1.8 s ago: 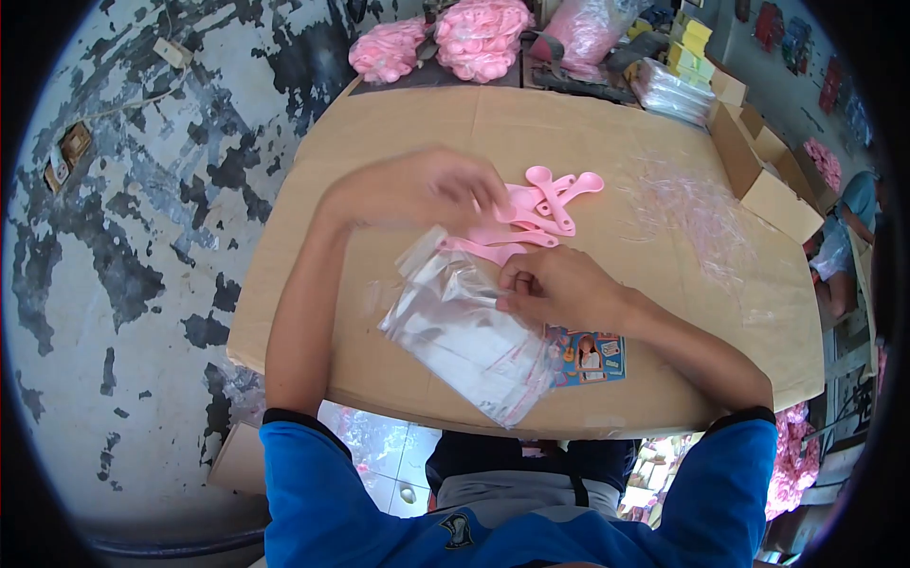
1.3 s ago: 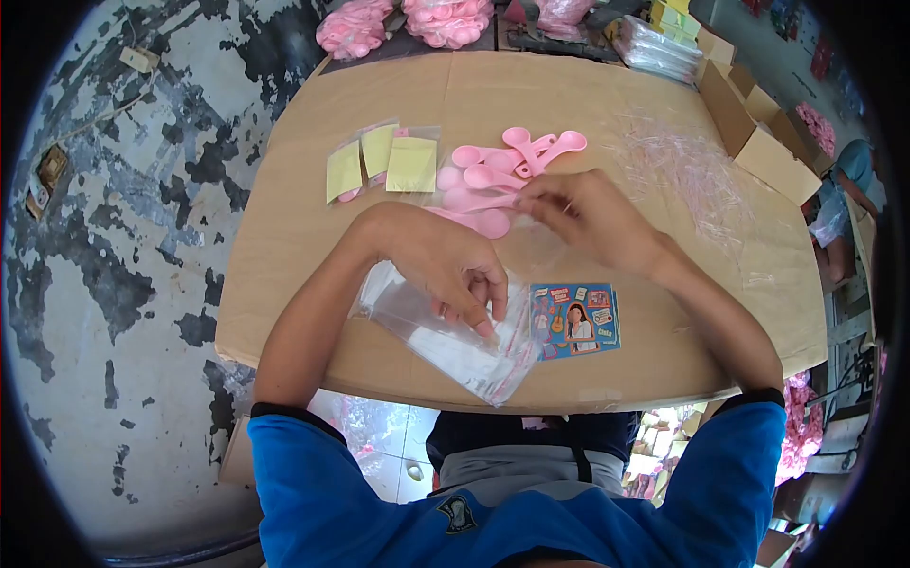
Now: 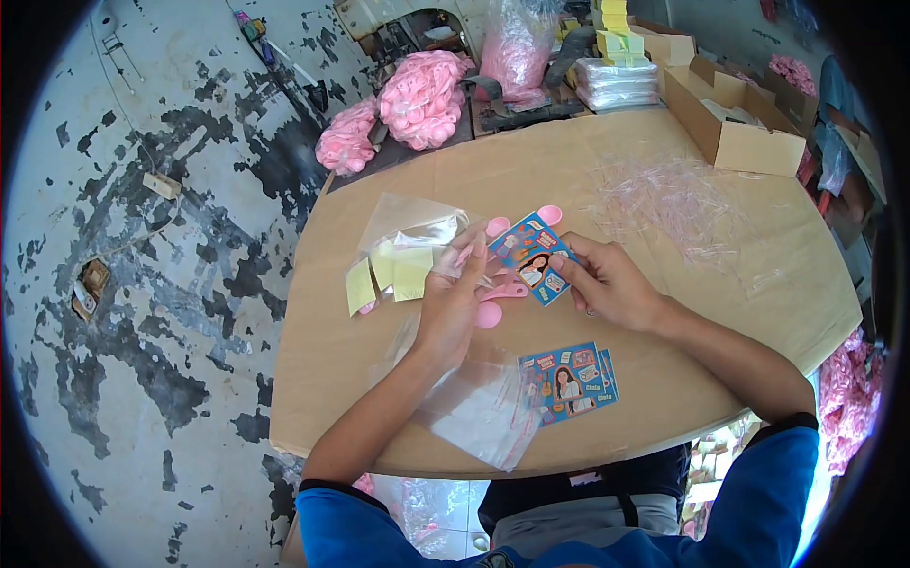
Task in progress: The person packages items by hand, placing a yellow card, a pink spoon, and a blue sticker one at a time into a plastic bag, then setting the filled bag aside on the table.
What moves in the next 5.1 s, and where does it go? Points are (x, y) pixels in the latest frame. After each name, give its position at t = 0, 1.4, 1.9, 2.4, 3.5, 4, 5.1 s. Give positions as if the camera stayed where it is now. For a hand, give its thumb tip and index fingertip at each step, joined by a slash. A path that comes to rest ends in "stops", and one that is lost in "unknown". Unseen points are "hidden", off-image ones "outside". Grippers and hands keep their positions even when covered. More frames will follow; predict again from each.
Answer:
clear plastic bag: (422, 243) (514, 297) (441, 243) (433, 242) (566, 207) (623, 254) (587, 333)
blue sticker card with yellow back: (537, 258) (480, 307) (379, 267) (383, 251) (513, 219) (581, 280) (591, 377)
pink plastic spoon: (542, 220) (542, 220) (542, 220) (572, 250) (633, 197) (623, 260) (589, 337)
left hand: (481, 241)/(488, 224) (536, 313)/(529, 242) (442, 236)/(444, 215) (429, 227)/(429, 208) (446, 228)/(484, 228) (532, 285)/(518, 246) (579, 372)/(596, 323)
right hand: (555, 265)/(545, 266) (533, 296)/(537, 299) (571, 198)/(559, 226) (560, 254)/(557, 249) (625, 200)/(619, 194) (650, 213)/(645, 202) (590, 263)/(579, 228)

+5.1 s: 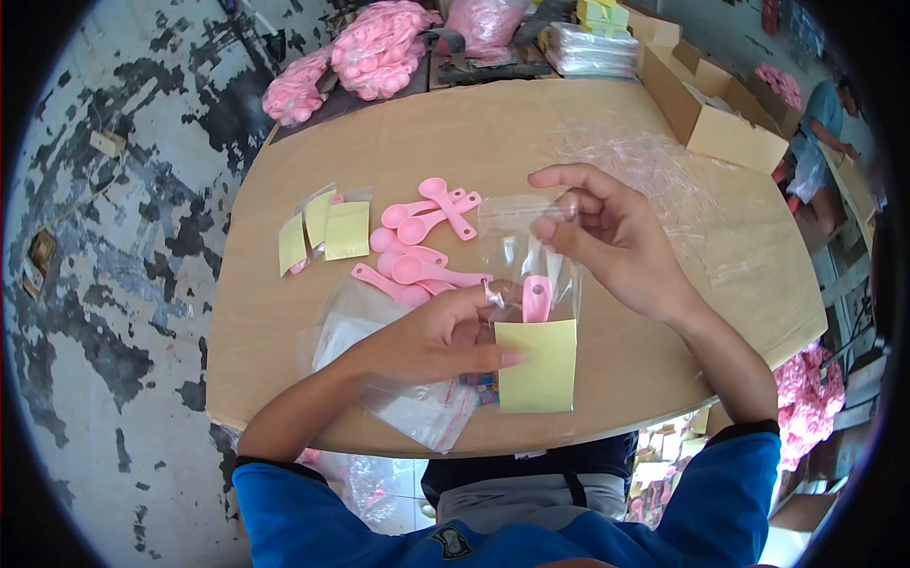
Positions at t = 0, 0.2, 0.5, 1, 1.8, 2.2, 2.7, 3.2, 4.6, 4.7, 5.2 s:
clear plastic bag: (533, 310) (529, 316) (529, 344) (524, 372) (499, 287) (504, 302) (503, 303) (506, 307) (323, 174) (289, 182) (306, 232)
blue sticker card with yellow back: (536, 366) (533, 351) (529, 378) (520, 405) (499, 325) (506, 339) (502, 337) (506, 324) (328, 185) (292, 192) (306, 237)
pink plastic spoon: (536, 312) (536, 300) (535, 322) (534, 347) (503, 271) (519, 279) (501, 284) (503, 274) (292, 142) (270, 150) hidden
clear plastic bag: hidden hidden hidden hidden hidden hidden hidden hidden (387, 355) (387, 355) (371, 344)
left hand: (522, 354)/(545, 299) (491, 264)/(505, 245) (497, 285)/(507, 249) (506, 316)/(516, 281) (472, 246)/(485, 230) (475, 253)/(496, 246) (475, 250)/(498, 241) (479, 257)/(499, 239) (293, 155)/(289, 139) (271, 161)/(271, 147) (388, 340)/(409, 337)
right hand: (542, 230)/(532, 188) (536, 249)/(528, 218) (531, 264)/(530, 246) (537, 280)/(542, 267) (743, 96)/(726, 73) (526, 273)/(518, 245) (522, 279)/(507, 265) (531, 258)/(508, 242) (537, 275)/(508, 272) (518, 279)/(498, 273) (420, 325)/(424, 314)

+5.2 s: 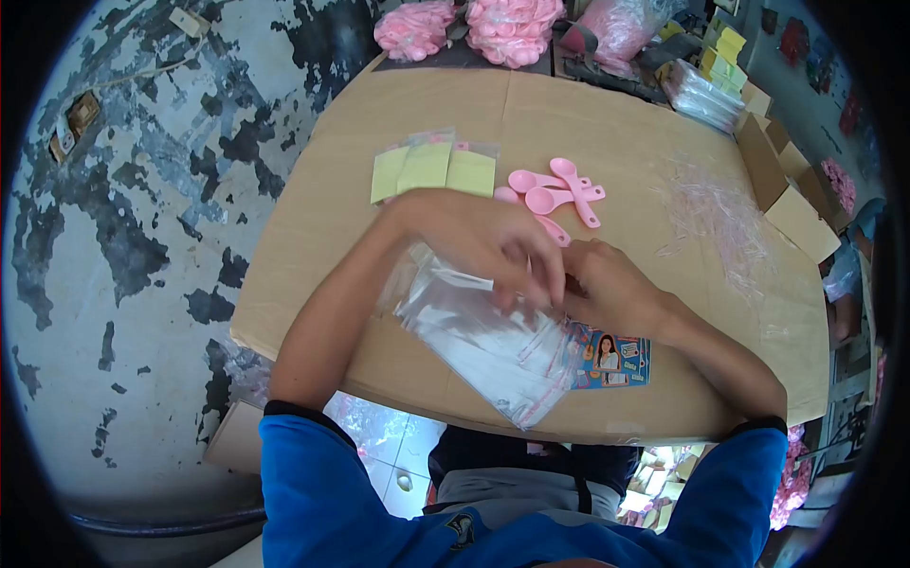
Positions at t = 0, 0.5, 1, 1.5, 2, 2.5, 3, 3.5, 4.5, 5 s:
clear plastic bag: (481, 301) (557, 191) (564, 183) (525, 135) (519, 139) (518, 148) (548, 188) (579, 215) (553, 198) (518, 168)
blue sticker card with yellow back: (604, 356) (604, 356) (604, 342) (617, 248) (623, 242) (641, 227) (618, 255) (606, 233) (556, 194) (526, 166)
pink plastic spoon: hidden hidden hidden hidden hidden hidden hidden hidden (574, 262) (634, 201)
blue sticker card with yellow back: hidden hidden hidden (610, 331) (610, 331) (610, 331) (610, 331) (610, 331) (608, 327) (622, 317)
left hand: (535, 300)/(548, 304) (587, 281)/(592, 280) (600, 194)/(600, 192) (569, 147)/(569, 131) (588, 164)/(573, 150) (586, 167)/(566, 155) (618, 224)/(610, 197) (634, 231)/(623, 181) (607, 231)/(601, 182) (573, 178)/(563, 151)
right hand: (547, 295)/(549, 285) (632, 217)/(625, 218) (616, 335)/(621, 310) (633, 254)/(622, 260) (640, 246)/(630, 250) (653, 230)/(641, 234) (630, 256)/(616, 251) (627, 257)/(610, 253) (603, 279)/(604, 258) (665, 230)/(655, 210)

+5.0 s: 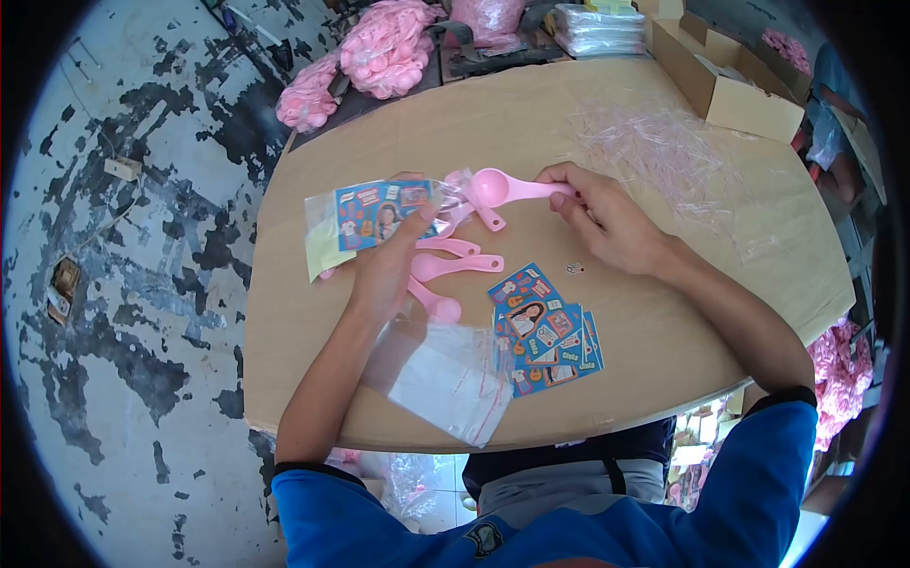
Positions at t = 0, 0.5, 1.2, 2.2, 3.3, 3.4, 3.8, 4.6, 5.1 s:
clear plastic bag: (387, 216) (387, 222) (388, 224) (539, 195) (516, 247) (516, 244) (506, 268) (537, 286) (543, 320)
blue sticker card with yellow back: (385, 214) (394, 219) (393, 220) (505, 210) (504, 273) (504, 272) (500, 286) (540, 317) (545, 354)
pink plastic spoon: (518, 189) (519, 206) (522, 206) (569, 187) (539, 228) (535, 226) (528, 254) (540, 264) (553, 299)
left hand: (428, 205)/(421, 179) (443, 210)/(437, 180) (458, 233)/(425, 174) (412, 197)/(431, 181) (525, 291)/(534, 248) (524, 290)/(533, 249) (526, 297)/(536, 259) (516, 271)/(535, 256) (513, 277)/(523, 239)
right hand: (560, 204)/(544, 187) (560, 213)/(544, 202) (560, 208)/(545, 203) (592, 160)/(592, 165) (556, 229)/(547, 181) (557, 228)/(551, 180) (545, 258)/(529, 234) (548, 236)/(545, 217) (543, 245)/(538, 216)

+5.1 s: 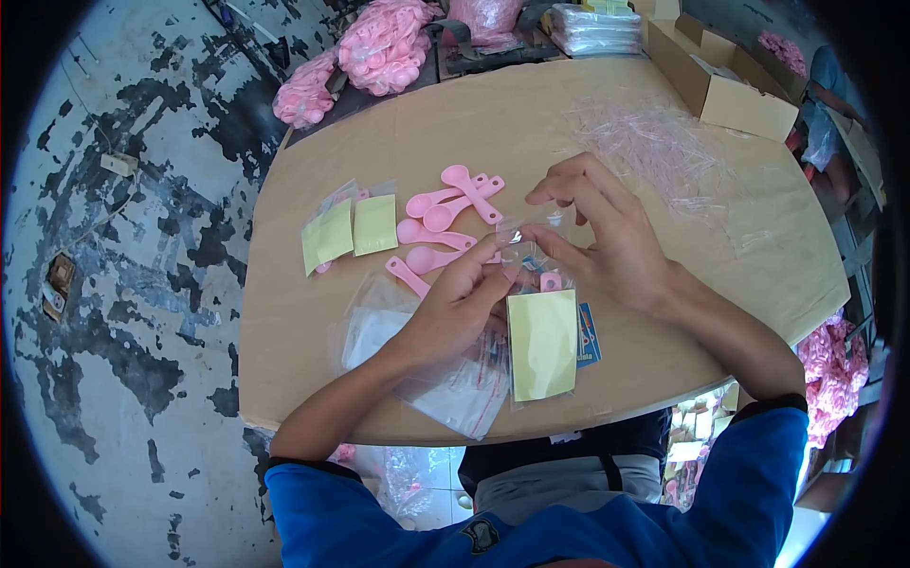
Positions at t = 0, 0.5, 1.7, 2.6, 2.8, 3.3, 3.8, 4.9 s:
clear plastic bag: (540, 310) (540, 332) (532, 331) (534, 341) (535, 342) (535, 348) (532, 311) (501, 270)
blue sticker card with yellow back: (543, 344) (543, 360) (532, 361) (536, 370) (536, 370) (535, 374) (529, 347) (510, 303)
pink plastic spoon: (550, 288) (551, 306) (547, 308) (553, 315) (553, 316) (553, 324) (555, 304) (513, 249)
left hand: (511, 268)/(520, 231) (520, 292)/(530, 256) (510, 287)/(533, 248) (519, 298)/(537, 253) (519, 298)/(536, 256) (524, 301)/(538, 283) (500, 284)/(525, 249) (483, 226)/(519, 235)
right hand: (541, 235)/(536, 206) (533, 261)/(532, 246) (551, 244)/(543, 224) (560, 251)/(558, 231) (547, 265)/(540, 243) (550, 276)/(558, 257) (614, 170)/(614, 164) (531, 263)/(521, 247)

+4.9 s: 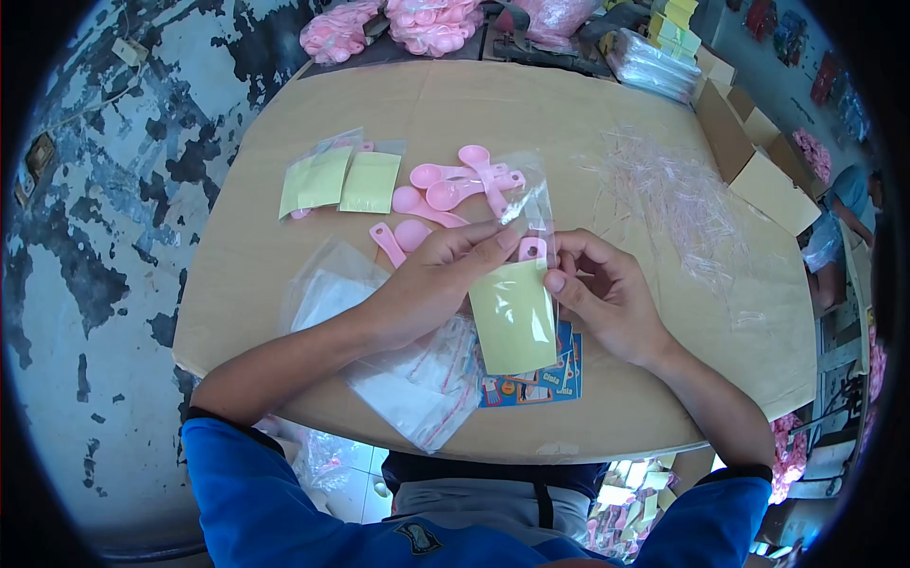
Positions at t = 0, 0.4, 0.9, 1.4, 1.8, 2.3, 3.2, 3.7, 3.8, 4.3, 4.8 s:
clear plastic bag: (515, 277) (508, 275) (515, 298) (522, 285) (526, 300) (523, 299) (389, 210) (335, 175) stops
blue sticker card with yellow back: (515, 317) (508, 313) (506, 331) (517, 314) (522, 308) (519, 307) (388, 215) (334, 178) stops
pink plastic spoon: (532, 256) (531, 250) (540, 277) (543, 262) (548, 257) (545, 250) hidden hidden hidden hidden hidden
clear plastic bag: hidden hidden hidden hidden hidden (403, 338) (365, 314) (390, 300) (390, 301) (490, 172) (467, 156)
left hand: (512, 220)/(542, 243) (501, 228)/(530, 244) (519, 254)/(541, 241) (513, 250)/(533, 235) (506, 255)/(529, 249) (508, 288)/(498, 262) (389, 167)/(390, 152) (391, 275)/(409, 257) (390, 278)/(409, 259) (407, 201)/(468, 172) (411, 161)/(492, 172)
right hand: (547, 278)/(537, 256) (551, 273)/(543, 241) (555, 280)/(545, 263) (568, 261)/(549, 247) (584, 271)/(560, 259) (597, 275)/(562, 271) (440, 292)/(441, 281) (473, 270)/(472, 268) (473, 276)/(475, 273) (531, 145)/(517, 163) (524, 159)/(503, 151)

